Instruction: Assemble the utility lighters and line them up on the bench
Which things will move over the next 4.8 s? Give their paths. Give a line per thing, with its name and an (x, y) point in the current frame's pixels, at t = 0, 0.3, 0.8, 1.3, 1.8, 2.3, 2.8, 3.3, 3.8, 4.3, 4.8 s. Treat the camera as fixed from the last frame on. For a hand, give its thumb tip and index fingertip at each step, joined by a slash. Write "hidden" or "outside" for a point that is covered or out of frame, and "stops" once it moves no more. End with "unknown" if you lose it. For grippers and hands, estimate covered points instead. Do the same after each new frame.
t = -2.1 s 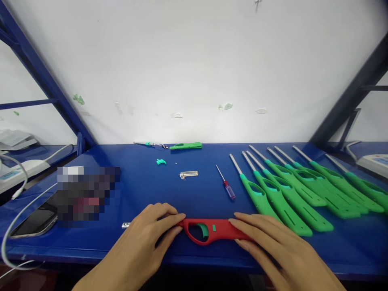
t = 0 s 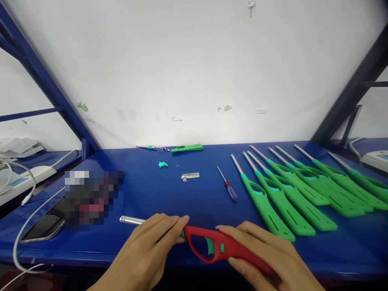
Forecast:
red utility lighter: (209, 244) (211, 244) (202, 231) (197, 222) (193, 221) (196, 221) (192, 221) stops
small purple-handled screwdriver: (227, 185) (227, 185) (227, 185) (227, 185) (227, 185) (227, 185) (227, 185) (230, 180) (266, 170) (265, 173) (260, 177)
left hand: (165, 232)/(192, 220) (165, 233)/(194, 224) (171, 226)/(188, 217) (169, 221)/(182, 216) (170, 210)/(185, 209) (184, 182)/(184, 179) (180, 177)/(182, 180) (190, 169)/(195, 172) (200, 172)/(200, 174) (211, 179)/(208, 181) (212, 180)/(208, 184)

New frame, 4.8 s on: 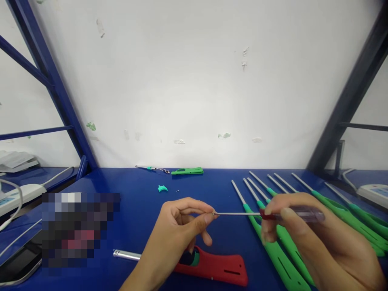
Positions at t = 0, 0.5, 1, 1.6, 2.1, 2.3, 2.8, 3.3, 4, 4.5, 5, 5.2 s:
red utility lighter: (196, 264) (196, 264) (196, 264) (196, 264) (196, 264) (196, 264) (190, 255) (188, 255) (194, 256) stops
small purple-handled screwdriver: (268, 214) (275, 212) (271, 223) (258, 236) (257, 238) (257, 239) (247, 229) (244, 225) (244, 227) (242, 222) (244, 228) (242, 223)
tiny screw: (216, 213) (226, 230) (239, 247) (247, 263) (246, 259) (245, 259) hidden hidden hidden hidden hidden hidden
left hand: (218, 213)/(214, 216) (234, 231)/(228, 221) (233, 249)/(241, 231) (240, 271)/(256, 257) (238, 259)/(253, 268) (241, 262)/(254, 269) (237, 272)/(245, 259) (233, 263)/(238, 245) (225, 262)/(234, 246) (225, 261)/(232, 246) (225, 261)/(232, 245) (226, 261)/(231, 243)
right hand: (281, 208)/(267, 216) (285, 202)/(271, 200) (275, 206)/(272, 226) (252, 224)/(253, 239) (251, 221)/(251, 231) (249, 224)/(249, 233) (241, 230)/(229, 214) (245, 215)/(228, 196) (244, 216)/(232, 203) (248, 213)/(227, 194) (249, 219)/(229, 205) (241, 214)/(230, 196)

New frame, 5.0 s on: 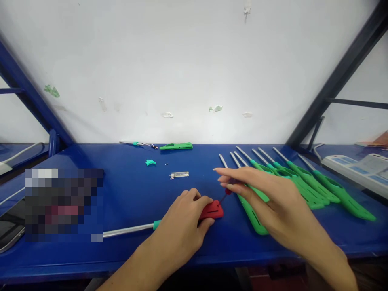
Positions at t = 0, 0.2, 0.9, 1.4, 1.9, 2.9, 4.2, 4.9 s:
red utility lighter: (179, 218) (179, 218) (179, 219) (179, 219) (180, 219) (183, 224) (235, 209) (235, 209)
small purple-handled screwdriver: (228, 191) (226, 187) (227, 189) (227, 188) (227, 187) (284, 179) (267, 187) (224, 188)
left hand: (208, 219)/(215, 207) (209, 218)/(214, 205) (209, 219)/(215, 205) (209, 218)/(214, 207) (208, 217)/(214, 206) (218, 236)/(228, 220) (179, 149)/(180, 142) unknown
right hand: (233, 183)/(215, 172) (226, 180)/(216, 164) (226, 179)/(214, 169) (226, 183)/(216, 169) (228, 181)/(214, 168) (303, 155)/(301, 141) (267, 170)/(263, 164) (224, 188)/(218, 185)

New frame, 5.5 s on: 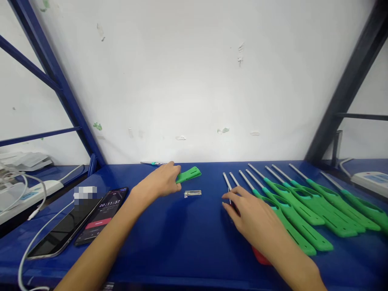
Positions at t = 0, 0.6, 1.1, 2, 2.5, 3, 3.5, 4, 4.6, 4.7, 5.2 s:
green lighter shell half: (184, 174) (198, 221) (192, 219) (182, 214) (182, 214) (182, 214) (182, 214) (182, 214) (184, 218) (183, 221) (187, 237)
green lighter shell half: (185, 178) (199, 227) (196, 228) (195, 231) (204, 226) (233, 185) (219, 189) (210, 193) stops
metal nozzle tube with wires: (155, 164) (155, 164) (155, 164) (155, 164) (155, 164) (158, 163) (157, 163) (158, 153) (146, 231) (142, 234) (147, 241)
left hand: (182, 185)/(181, 178) (186, 234)/(193, 229) unknown
right hand: (227, 202)/(222, 199) (220, 228)/(210, 207) (220, 230)/(214, 217) (220, 236)/(217, 225) (227, 226)/(222, 212) (250, 184)/(254, 180) (231, 195)/(235, 189) (228, 197)/(228, 198) (198, 234)/(191, 225) (199, 234)/(193, 227) (207, 246)/(201, 237)

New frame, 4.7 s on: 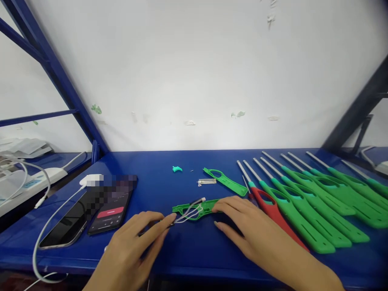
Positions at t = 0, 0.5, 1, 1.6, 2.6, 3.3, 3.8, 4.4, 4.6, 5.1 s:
green lighter shell half: (200, 209) (207, 226) (207, 224) (207, 227) stops
metal nozzle tube with wires: (162, 225) (162, 231) (166, 228) (167, 230) (169, 231) stops
left hand: (164, 228)/(179, 215) (172, 232)/(187, 218) (172, 230)/(185, 222) (172, 229)/(190, 226) (171, 232)/(187, 220) (172, 233)/(187, 225) stops
right hand: (219, 222)/(211, 215) (230, 235)/(222, 226) (230, 235)/(223, 230) (231, 237)/(222, 228) (208, 218)/(205, 221) (207, 220)/(203, 224) (208, 221)/(200, 225) (218, 227)/(203, 228) (215, 225)/(207, 219) (223, 232)/(213, 231)

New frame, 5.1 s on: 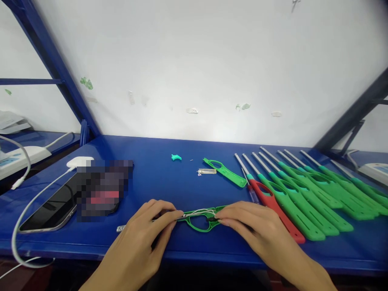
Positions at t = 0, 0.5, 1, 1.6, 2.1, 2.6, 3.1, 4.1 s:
teal plastic trigger: (176, 158) (176, 158) (176, 158) (176, 158) (176, 158) (176, 158) (180, 157) (204, 218)
left hand: (170, 220)/(188, 213) (171, 221)/(189, 209) (166, 222)/(193, 211) (172, 219)/(186, 197) (169, 221)/(183, 202) (167, 223)/(186, 218) (174, 165)/(181, 158) (189, 214)/(195, 215)

